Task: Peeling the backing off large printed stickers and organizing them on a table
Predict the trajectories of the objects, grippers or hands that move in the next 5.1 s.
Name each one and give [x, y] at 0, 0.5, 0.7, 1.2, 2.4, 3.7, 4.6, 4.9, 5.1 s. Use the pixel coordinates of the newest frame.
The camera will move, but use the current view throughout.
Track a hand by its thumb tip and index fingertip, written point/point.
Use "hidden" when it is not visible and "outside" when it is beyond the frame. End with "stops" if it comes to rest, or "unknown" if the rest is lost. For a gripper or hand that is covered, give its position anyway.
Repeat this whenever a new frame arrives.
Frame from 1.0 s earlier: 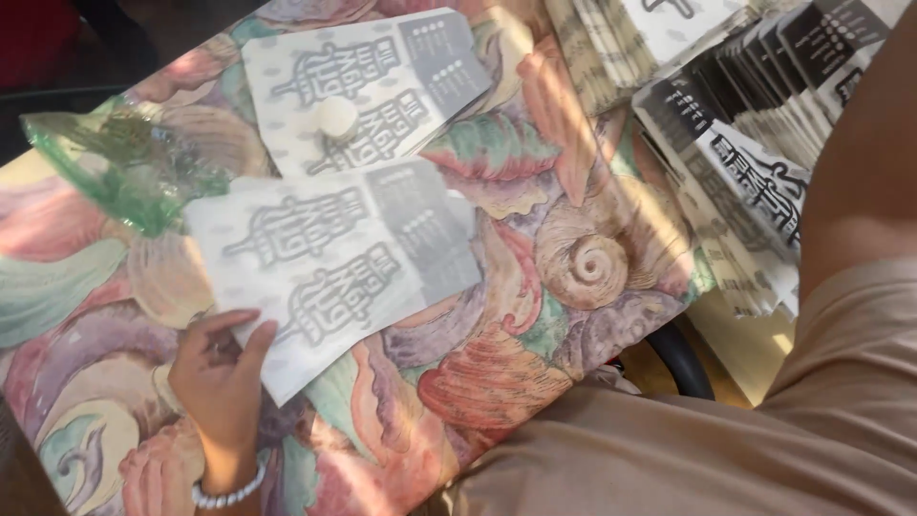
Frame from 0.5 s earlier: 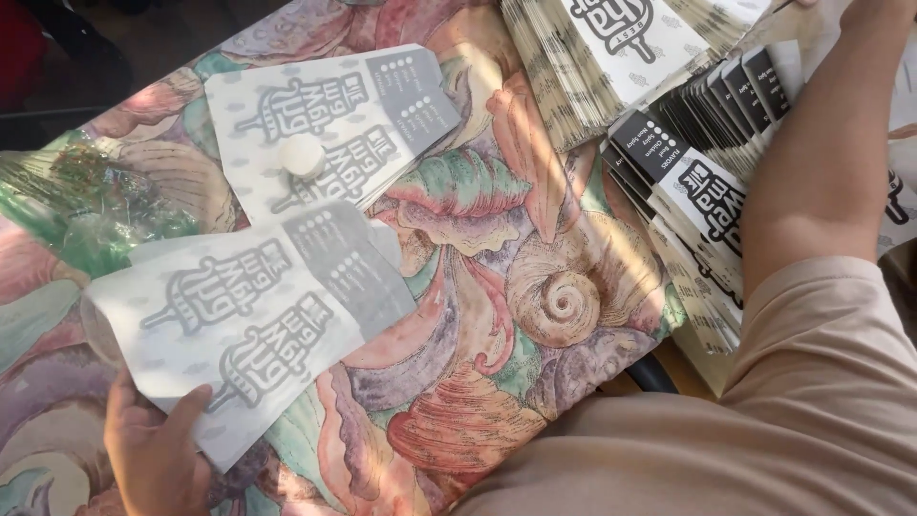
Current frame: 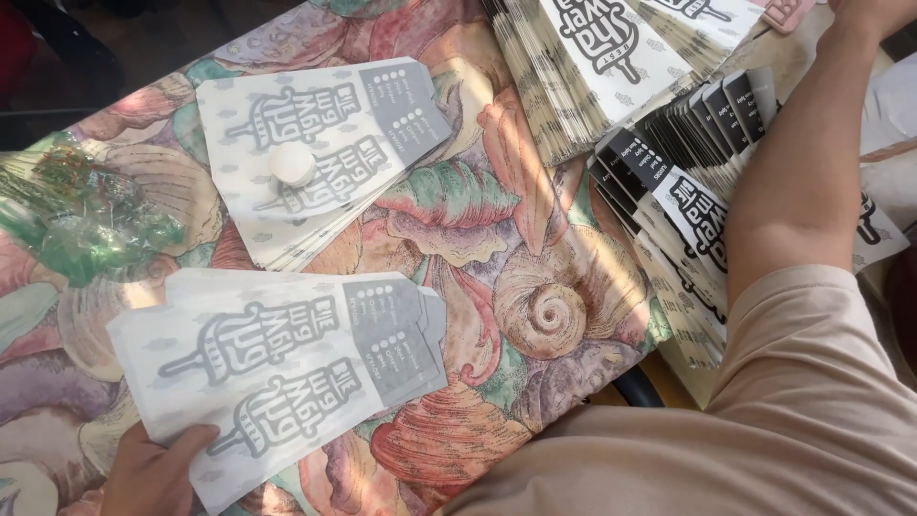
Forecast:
bunch of white printed paper sheets: [279, 370] [338, 311] [354, 280] [374, 310] [402, 316] [424, 296] [423, 316] [407, 361] [414, 434]
left hand: [212, 422]/[210, 404] [278, 353]/[265, 317] [291, 338]/[283, 298] [327, 346]/[319, 315] [341, 364]/[336, 343] [342, 351]/[336, 318] [351, 367]/[366, 332] [361, 417]/[375, 388] [298, 476]/[261, 421]

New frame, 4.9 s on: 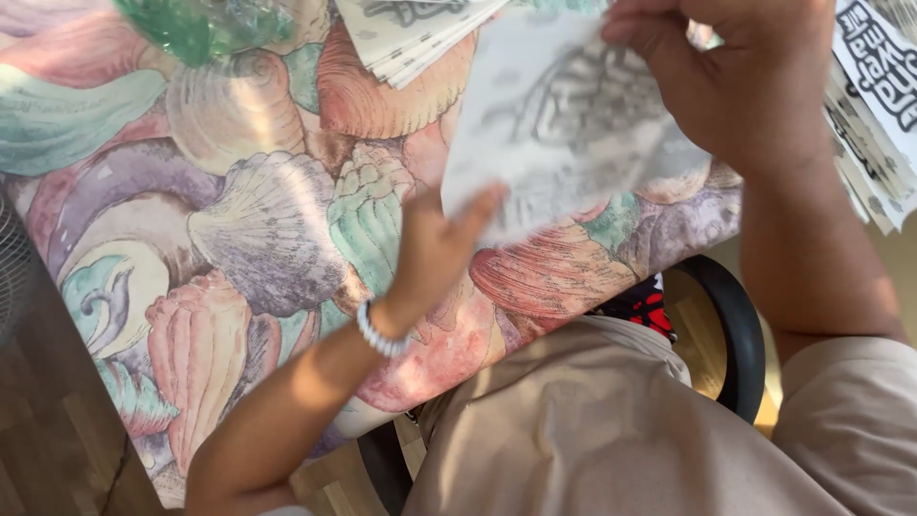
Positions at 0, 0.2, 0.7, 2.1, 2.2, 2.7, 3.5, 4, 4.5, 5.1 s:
bunch of white printed paper sheets: [566, 129] [548, 230] [506, 219] [499, 224] [501, 222] [509, 230] [521, 224] [516, 227] [521, 226] [512, 228]
left hand: [499, 199]/[505, 185] [431, 249]/[388, 203] [398, 170]/[401, 164] [378, 172]/[380, 195] [376, 176]/[380, 186] [413, 192]/[418, 156] [426, 216]/[426, 153] [428, 210]/[444, 158] [432, 205]/[449, 155] [439, 204]/[448, 155]
right hand: [604, 22]/[602, 46] [496, 122]/[497, 128] [452, 144]/[452, 155] [489, 146]/[423, 163] [489, 146]/[419, 165] [486, 151]/[425, 160] [598, 120]/[536, 124] [590, 131]/[499, 140] [601, 123]/[553, 132] [520, 145]/[497, 145]

